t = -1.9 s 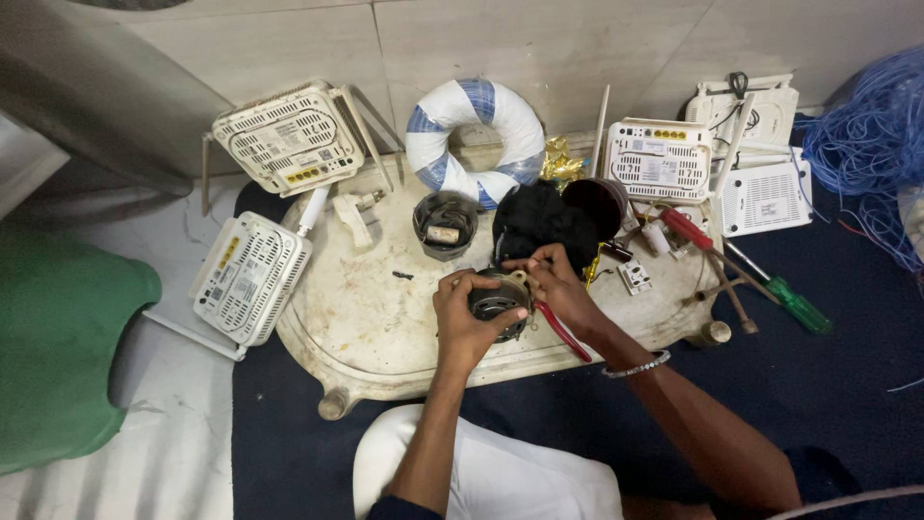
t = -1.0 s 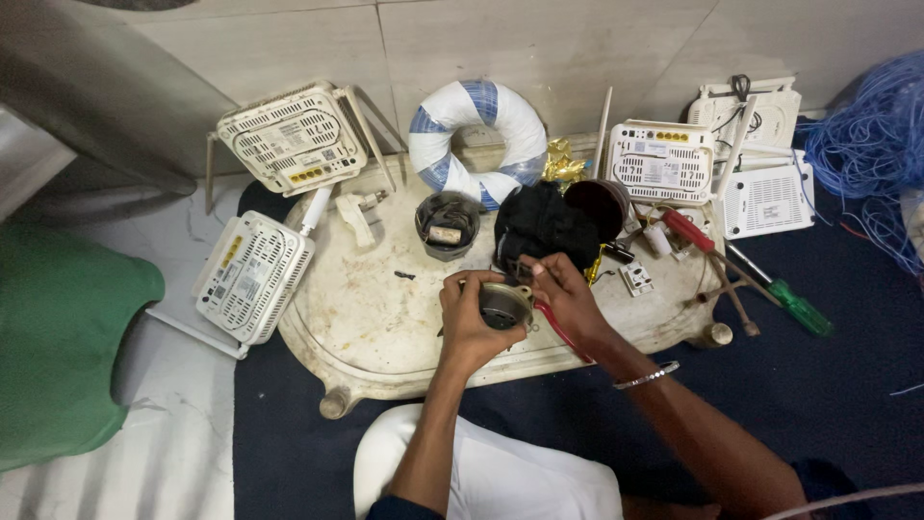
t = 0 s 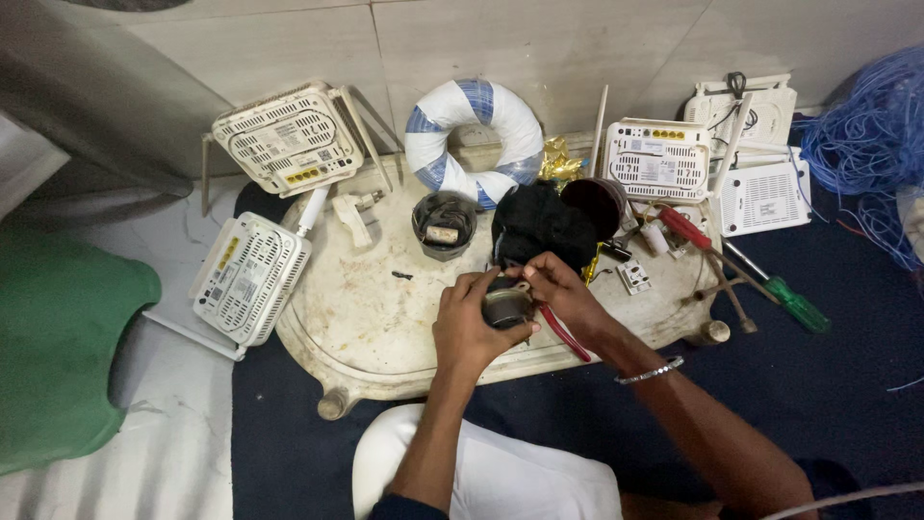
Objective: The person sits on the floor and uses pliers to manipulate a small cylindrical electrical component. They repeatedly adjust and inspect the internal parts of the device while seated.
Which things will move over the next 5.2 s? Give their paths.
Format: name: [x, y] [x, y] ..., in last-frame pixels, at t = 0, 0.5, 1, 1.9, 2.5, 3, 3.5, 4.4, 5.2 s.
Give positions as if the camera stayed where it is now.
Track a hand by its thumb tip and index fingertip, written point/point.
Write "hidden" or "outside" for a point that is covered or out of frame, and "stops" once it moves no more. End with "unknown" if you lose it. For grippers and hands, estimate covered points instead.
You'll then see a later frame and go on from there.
left hand: [538, 334]/[499, 273] [537, 332]/[499, 275] [535, 321]/[484, 282] [523, 309]/[469, 277] stops
right hand: [530, 270]/[524, 278] [527, 267]/[521, 275] [537, 266]/[537, 269] [523, 296]/[523, 253] [519, 299]/[522, 259] [518, 302]/[515, 278] [516, 302]/[516, 270] [516, 308]/[521, 286] [517, 302]/[523, 287]

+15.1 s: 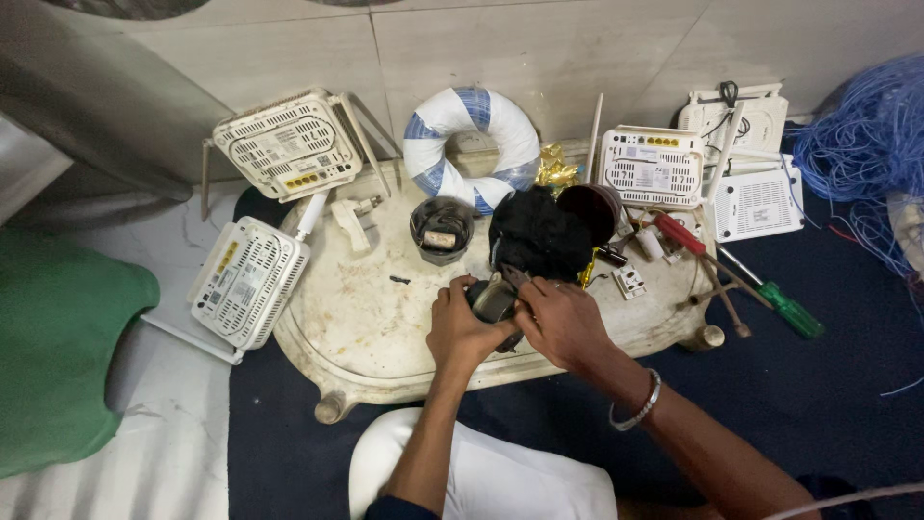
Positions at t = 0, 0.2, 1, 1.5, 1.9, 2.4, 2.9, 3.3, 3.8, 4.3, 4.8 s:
left hand: [523, 320]/[472, 282] [522, 319]/[471, 282] [522, 325]/[472, 283] [524, 324]/[475, 284] [522, 323]/[473, 283] [522, 325]/[473, 284] [520, 326]/[473, 282] [519, 327]/[472, 282] [521, 319]/[469, 285] [500, 289]/[465, 288] [507, 293]/[473, 288]
right hand: [519, 309]/[528, 302] [519, 308]/[528, 301] [520, 307]/[527, 298] [522, 306]/[529, 298] [522, 315]/[528, 301] [519, 314]/[526, 301] [521, 308]/[525, 296] [523, 300]/[525, 309] [514, 289]/[521, 315] [526, 293]/[531, 305] [537, 281]/[533, 301]

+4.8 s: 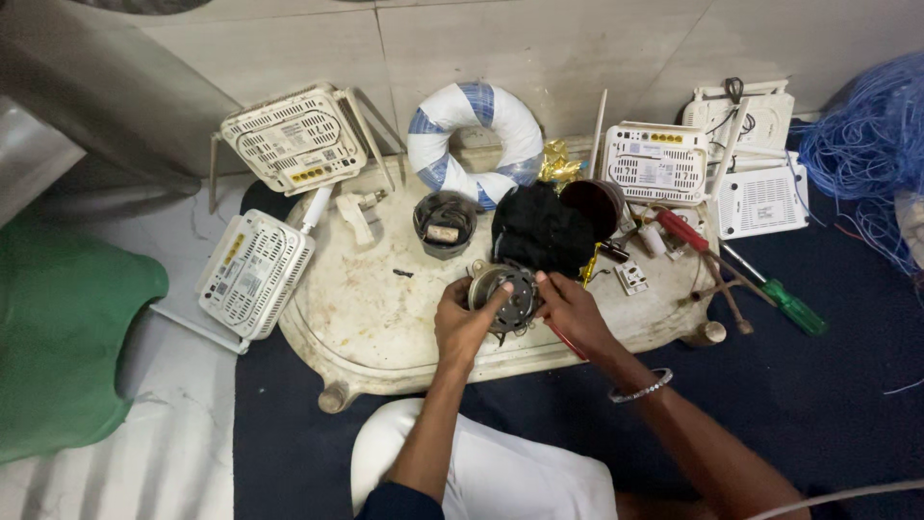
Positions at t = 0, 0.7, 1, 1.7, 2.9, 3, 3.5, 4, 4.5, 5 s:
left hand: [507, 288]/[475, 283] [506, 294]/[474, 272] [496, 301]/[476, 273] [501, 301]/[472, 262] [486, 280]/[477, 272] [492, 275]/[481, 268] [500, 289]/[483, 280] [476, 278]/[471, 281] [510, 290]/[486, 281] [510, 288]/[486, 279]
right hand: [538, 276]/[534, 296] [538, 275]/[530, 293] [529, 285]/[531, 301] [521, 295]/[525, 294] [536, 294]/[530, 298] [529, 302]/[528, 299] [542, 295]/[535, 291] [538, 308]/[538, 298] [557, 291]/[539, 295] [529, 309]/[536, 283]

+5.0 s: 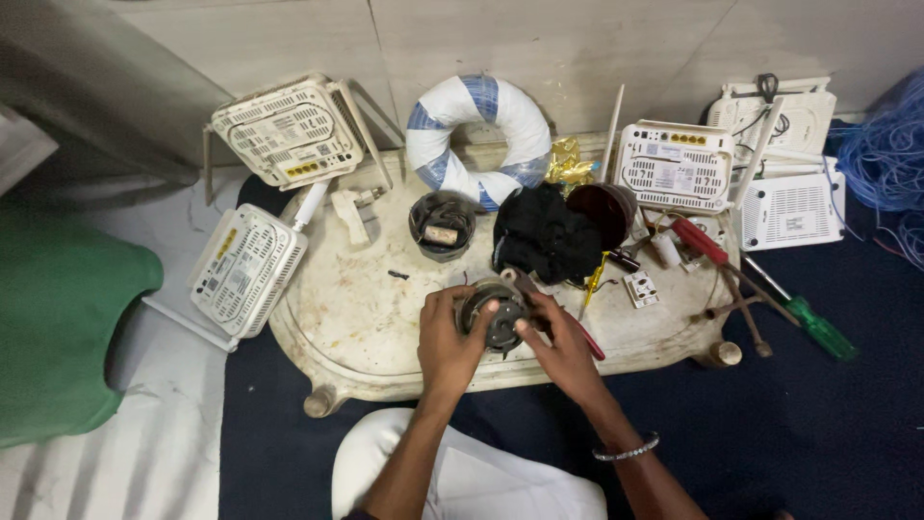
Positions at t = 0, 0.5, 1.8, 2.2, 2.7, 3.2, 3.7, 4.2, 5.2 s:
small round metal motor: [494, 313] [481, 298] [485, 294] [486, 294] [487, 295] [487, 298] [487, 297] [488, 298] [479, 295]
left hand: [495, 305]/[472, 293] [455, 286]/[457, 281] [466, 290]/[457, 275] [468, 292]/[459, 276] [466, 294]/[457, 269] [466, 297]/[467, 285] [466, 300]/[464, 284] [463, 305]/[462, 279] [475, 288]/[453, 275]
right hand: [518, 325]/[529, 296] [518, 310]/[525, 296] [525, 315]/[532, 286] [523, 317]/[533, 283] [517, 324]/[532, 281] [517, 326]/[538, 280] [516, 331]/[535, 285] [531, 314]/[543, 276] [515, 329]/[529, 278]

